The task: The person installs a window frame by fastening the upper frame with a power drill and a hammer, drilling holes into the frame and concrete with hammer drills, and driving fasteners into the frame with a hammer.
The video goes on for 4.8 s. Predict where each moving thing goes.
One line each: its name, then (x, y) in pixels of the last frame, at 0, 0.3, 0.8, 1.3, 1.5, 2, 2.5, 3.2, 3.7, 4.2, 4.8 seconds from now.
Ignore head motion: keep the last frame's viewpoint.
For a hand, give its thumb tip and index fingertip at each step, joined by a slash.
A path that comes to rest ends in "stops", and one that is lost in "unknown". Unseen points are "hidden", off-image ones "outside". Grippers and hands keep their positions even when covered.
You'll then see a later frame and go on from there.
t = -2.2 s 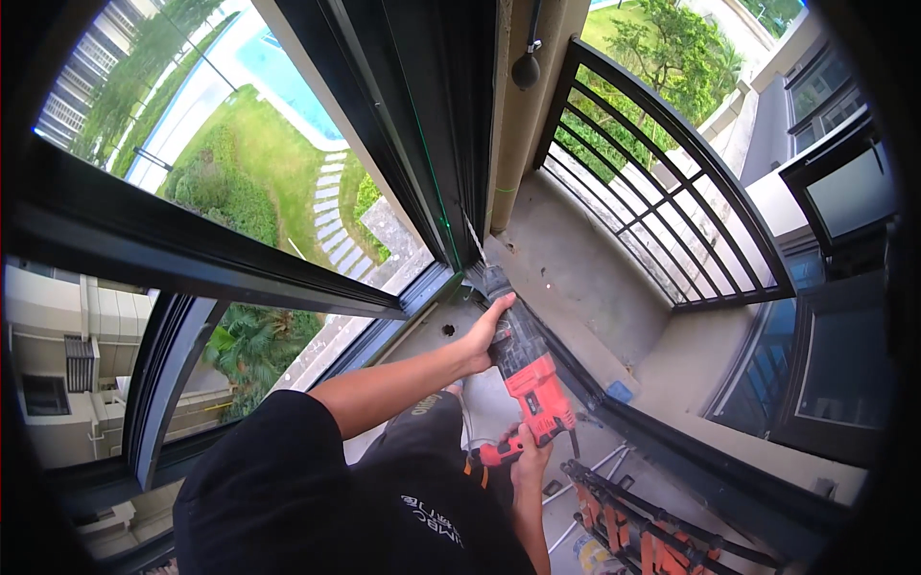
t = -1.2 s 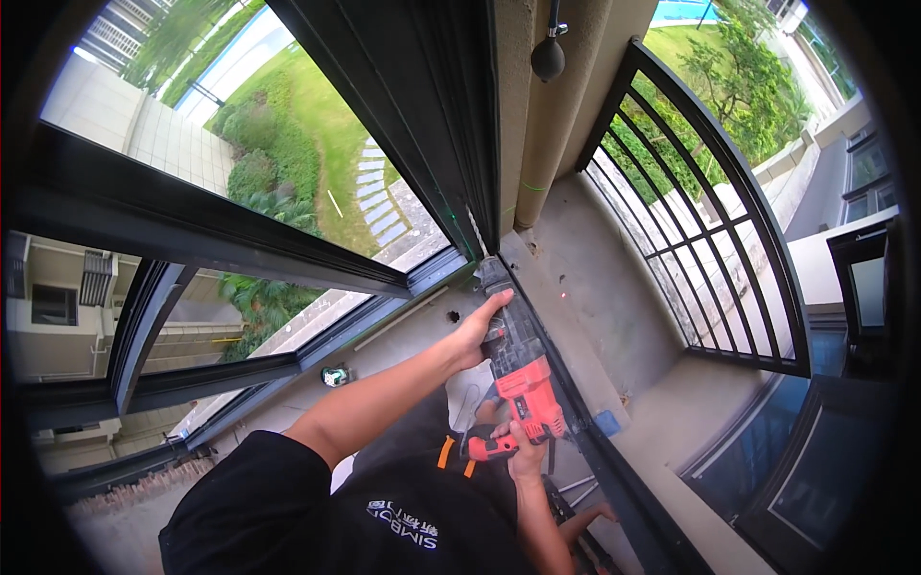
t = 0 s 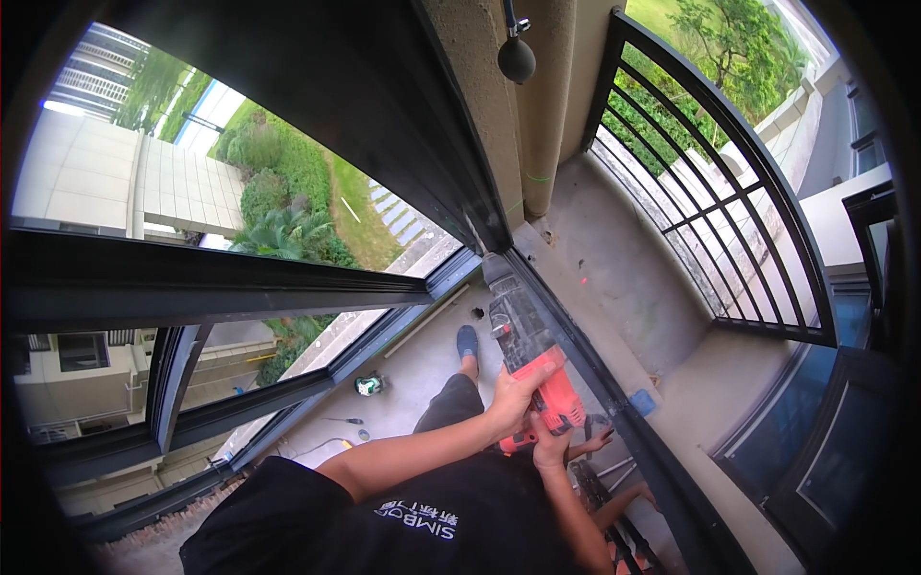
left hand: (551, 364)/(544, 354) (544, 364)/(541, 354) (539, 371)/(536, 360) (558, 394)/(557, 393) (555, 390)/(554, 388) (559, 386)/(561, 384) stops

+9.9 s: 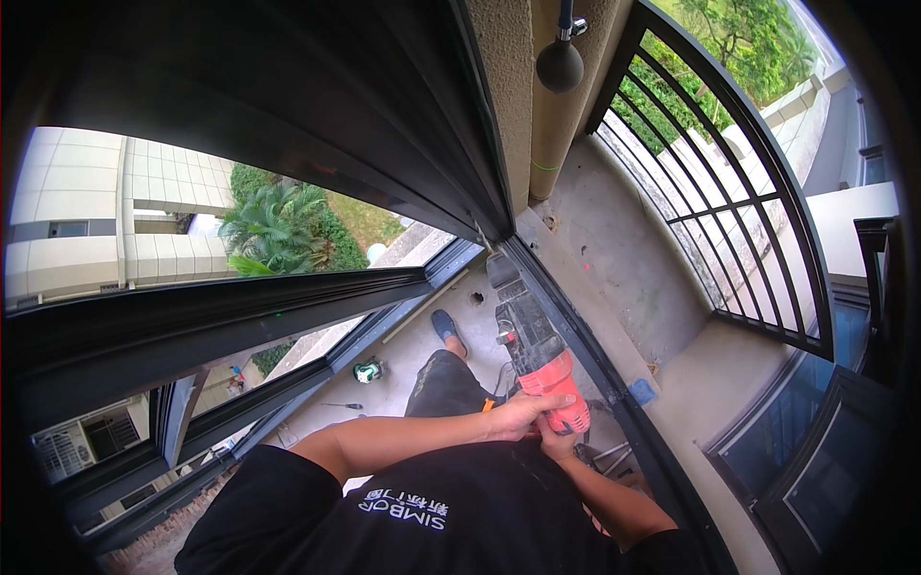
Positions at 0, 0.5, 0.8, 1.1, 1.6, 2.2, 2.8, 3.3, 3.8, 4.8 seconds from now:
red and black rotary hammer drill: (543, 361) (542, 360) (549, 353) (553, 349) (582, 401) (568, 400) (552, 383) (471, 347) (439, 328) (453, 314)
left hand: (568, 398)/(571, 390) (568, 397)/(572, 390) (548, 370)/(550, 355) (553, 331)/(532, 311) (581, 385)/(552, 358) (541, 384)/(512, 371) (500, 372)/(504, 375) (435, 358)/(460, 361) (414, 444)/(422, 448) (459, 477)/(469, 486)
right hand: (536, 415)/(550, 400) (537, 414)/(549, 399) (542, 410)/(547, 403) (551, 414)/(556, 406) (573, 445)/(580, 432) (565, 450)/(577, 430) (576, 436)/(581, 421) (476, 372)/(475, 374) (441, 324)/(442, 328) (482, 296)/(491, 296)

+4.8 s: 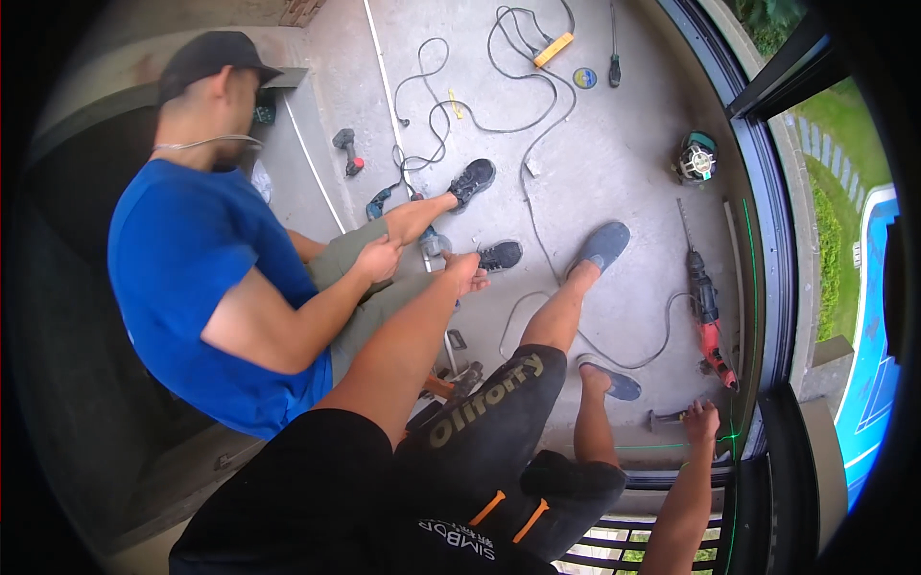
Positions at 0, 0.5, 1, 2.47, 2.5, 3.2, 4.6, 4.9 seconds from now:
blue corded power drill: (378, 203) (378, 203) (378, 203) (378, 203) (378, 203) (606, 333) outside outside
left hand: (478, 264)/(459, 260) (516, 229)/(518, 231) (534, 207)/(507, 208) (482, 159)/(503, 187) (474, 160)/(496, 190) (582, 431)/(607, 385) outside outside
right hand: (710, 400)/(702, 396) (677, 423)/(674, 418) (673, 435)/(671, 429) (679, 444)/(675, 436) (680, 444)/(677, 436) (655, 448)/(597, 413) outside outside

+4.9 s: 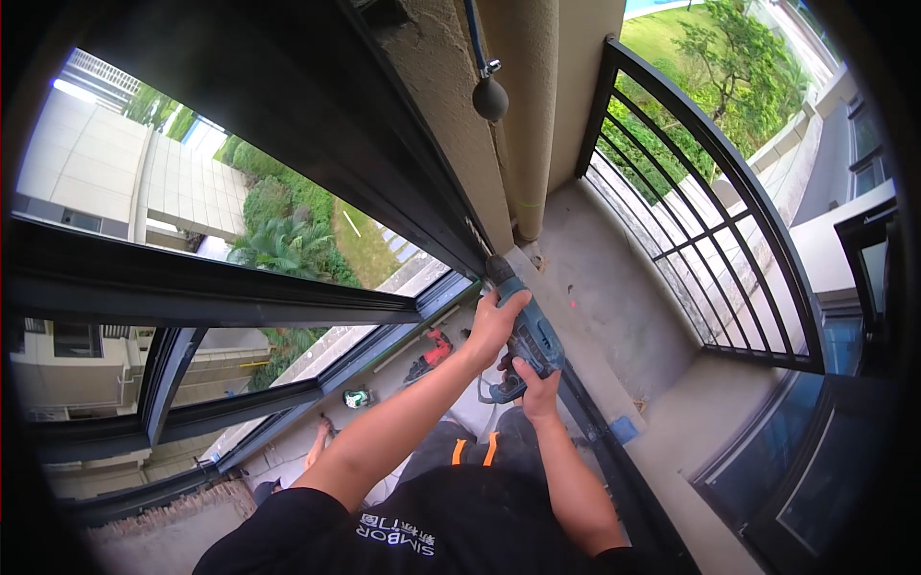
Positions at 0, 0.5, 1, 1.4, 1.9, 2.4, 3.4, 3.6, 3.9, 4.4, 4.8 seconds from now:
blue corded power drill: (525, 328) (525, 312) (520, 314) (520, 310) (521, 310) (522, 314) (521, 311) (520, 309) (521, 311) (533, 327) (482, 373)
left hand: (524, 291)/(524, 293) (528, 278)/(527, 282) (529, 285)/(528, 290) (529, 285)/(527, 292) (527, 290)/(526, 295) (528, 287)/(527, 296) (523, 284)/(525, 288) (520, 283)/(523, 286) (518, 278)/(521, 282) (536, 298)/(536, 300) (457, 347)/(474, 356)
right hand: (516, 360)/(518, 346) (522, 350)/(527, 334) (516, 353)/(518, 342) (519, 352)/(521, 340) (518, 352)/(525, 338) (518, 355)/(525, 340) (514, 351)/(521, 335) (512, 350)/(518, 336) (508, 347)/(518, 329) (527, 368)/(539, 344) (506, 401)/(506, 397)

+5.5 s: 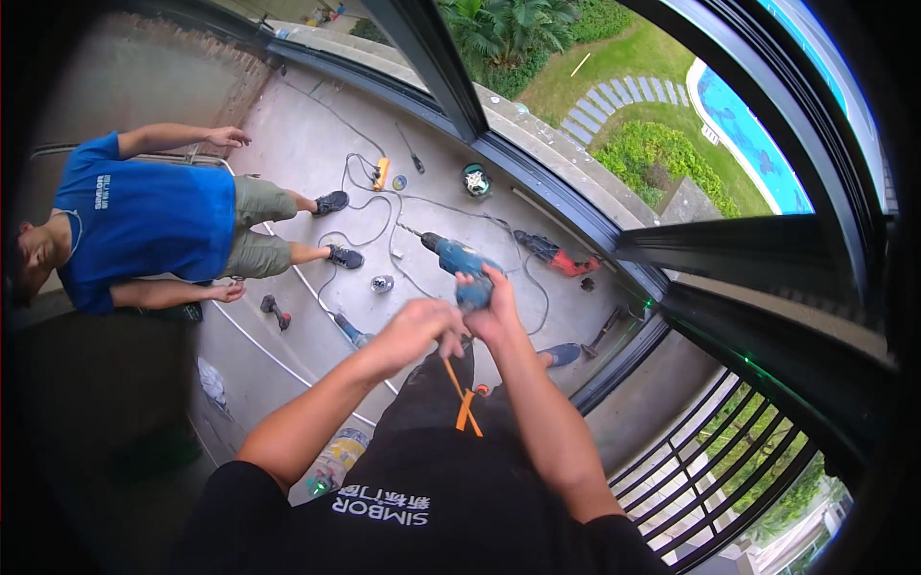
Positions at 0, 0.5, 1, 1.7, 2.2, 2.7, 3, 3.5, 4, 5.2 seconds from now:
red and black rotary hammer drill: (554, 256) (554, 256) (554, 256) (554, 256) (561, 263) (560, 271) (554, 277) (553, 290) (566, 258) (571, 341)
blue corded power drill: (463, 267) (414, 204) (386, 181) (411, 192) (404, 195) stops
left hand: (459, 311)/(458, 333) (372, 201)/(366, 223) (367, 176)/(362, 184) (389, 211)/(387, 211) (492, 283)/(490, 267) (574, 296)/(574, 293) (551, 339)/(551, 338) (529, 266)/(534, 292) (546, 223)/(569, 234) (563, 298)/(577, 310)
right hand: (486, 264)/(464, 270) (434, 194)/(403, 208) (543, 329)/(543, 341) (544, 354)/(551, 359) (578, 276)/(580, 272) (612, 297)/(590, 295) (577, 291)/(571, 298) (560, 318)/(561, 321) (565, 352)/(578, 350) (551, 412)/(570, 397)

